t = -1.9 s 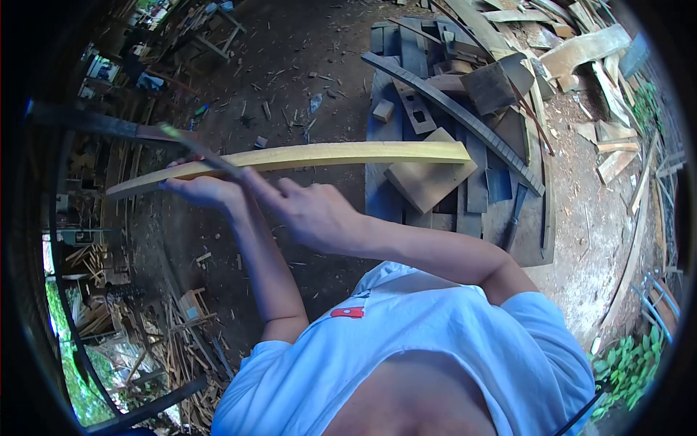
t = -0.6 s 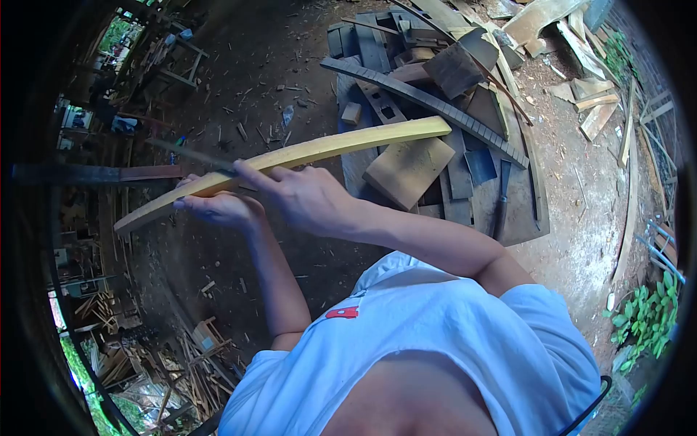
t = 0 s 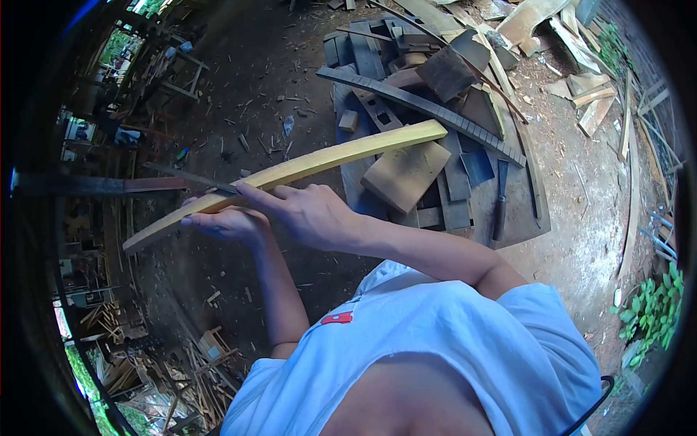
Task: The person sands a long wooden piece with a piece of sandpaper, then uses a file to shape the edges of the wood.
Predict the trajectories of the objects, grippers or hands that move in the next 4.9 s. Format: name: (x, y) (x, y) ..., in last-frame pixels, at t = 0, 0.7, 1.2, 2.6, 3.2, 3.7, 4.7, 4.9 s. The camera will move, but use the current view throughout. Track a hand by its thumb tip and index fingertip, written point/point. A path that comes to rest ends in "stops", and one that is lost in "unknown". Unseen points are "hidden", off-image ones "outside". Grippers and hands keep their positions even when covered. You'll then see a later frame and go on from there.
long curved yellow wooden piece: (281, 173) (283, 184) (298, 180) stops
long metal file: (205, 181) (345, 137) (317, 149) (353, 137) (360, 132) (385, 125) (424, 129) (360, 134)
left hand: (182, 224)/(194, 195) (188, 238)/(201, 214) (188, 242)/(207, 211) (182, 235)/(204, 207) (183, 235)/(205, 206) (185, 237)/(204, 210) (187, 245)/(207, 218) (185, 237)/(202, 209)
right hand: (299, 213)/(257, 178) (395, 180)/(373, 150) (375, 190)/(350, 158) (400, 175)/(382, 145) (404, 176)/(387, 145) (422, 169)/(408, 141) (451, 165)/(440, 141) (416, 181)/(397, 155)

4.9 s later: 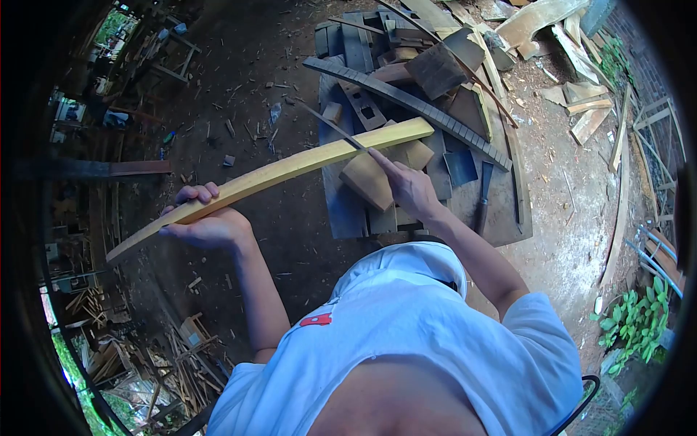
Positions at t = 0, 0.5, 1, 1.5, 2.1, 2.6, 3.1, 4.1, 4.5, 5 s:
long curved yellow wooden piece: (267, 175) (266, 179) (266, 184) (262, 190) (266, 187) hidden hidden (258, 162) (240, 167) (241, 170)
long metal file: (339, 130) (300, 143) (277, 151) (301, 151) (313, 142) (332, 136) (360, 129) (424, 133) (396, 145) (399, 144)
left hand: (158, 233)/(174, 205) (159, 237)/(177, 210) (164, 245)/(182, 216) stops
right hand: (394, 180)/(376, 153) (367, 187)/(347, 156) (340, 202)/(310, 162) (360, 197)/(331, 159) (379, 185)/(360, 155) (389, 178)/(373, 149) (400, 170)/(387, 144) (436, 162)/(434, 142) (400, 169)/(400, 144) (407, 170)/(398, 139)

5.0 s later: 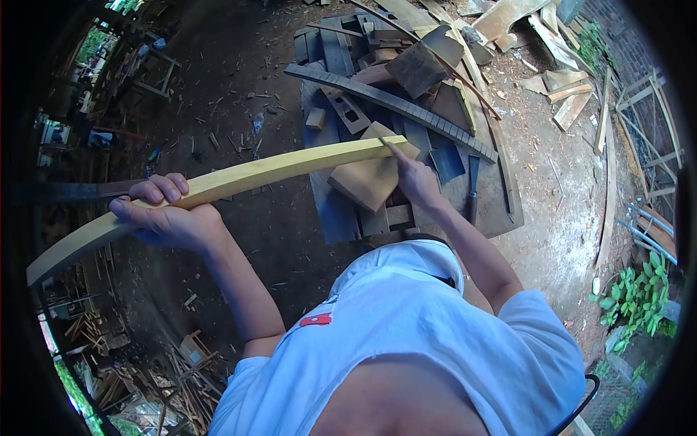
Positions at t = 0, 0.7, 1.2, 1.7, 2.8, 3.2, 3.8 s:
long curved yellow wooden piece: (232, 180) (239, 175) (243, 175) (242, 177) (241, 182) (238, 186) (211, 197)
long metal file: (386, 144) (330, 130) (332, 130) (341, 132) (391, 131) stops
left hand: (109, 201)/(140, 196) (121, 180)/(145, 194) (129, 178)/(139, 193) (129, 180)/(134, 193) (131, 187)/(143, 202) (131, 191)/(136, 204) (127, 199)/(146, 215)
right hand: (395, 169)/(384, 139) (378, 169)/(363, 141) (387, 174)/(373, 145) (391, 174)/(378, 145) (414, 166)/(405, 144) stops

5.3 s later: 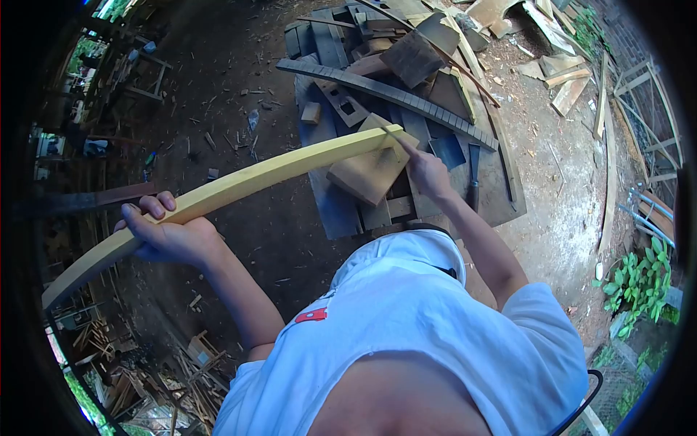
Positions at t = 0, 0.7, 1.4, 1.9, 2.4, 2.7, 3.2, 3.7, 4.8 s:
long curved yellow wooden piece: (231, 187) (231, 189) (234, 188) (235, 190) (234, 193) (233, 197) (233, 198) (235, 201) (245, 167)
long metal file: (380, 125) (350, 122) (374, 129) (346, 124) (351, 123) (372, 129) (350, 122) (411, 145) (327, 122)
left hand: (127, 200)/(125, 214) (127, 203)/(123, 218) (124, 203)/(125, 217) (123, 206)/(132, 222) (126, 210)/(129, 223) (127, 214)/(133, 227) (127, 215)/(138, 232) (128, 217)/(135, 228) (118, 183)/(147, 197)
right hand: (409, 164)/(395, 138) (404, 168)/(387, 140) (409, 165)/(396, 139) (397, 169)/(381, 141) (398, 166)/(384, 139) (402, 163)/(389, 137) (398, 162)/(381, 137) (422, 169)/(415, 145) (382, 171)/(364, 137)

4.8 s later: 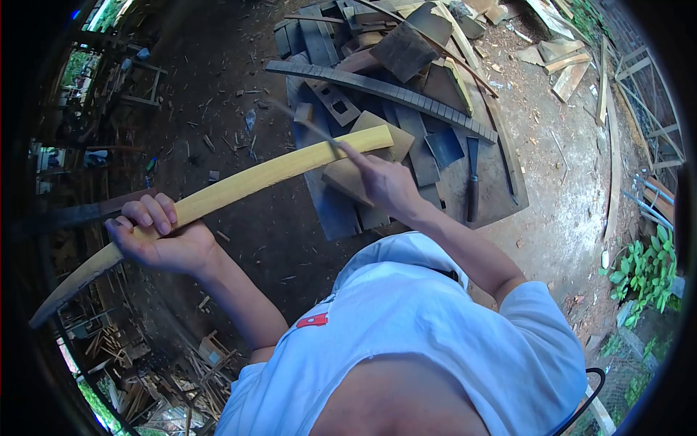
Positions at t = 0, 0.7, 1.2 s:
long curved yellow wooden piece: (227, 191) (223, 203) (225, 210)
long metal file: (314, 129) (363, 126) (378, 125)
left hand: (109, 221)/(138, 230) (117, 228)/(139, 243) (120, 240)/(143, 250)
right hand: (373, 175)/(353, 141) (400, 167)/(380, 139) (412, 166)/(395, 140)

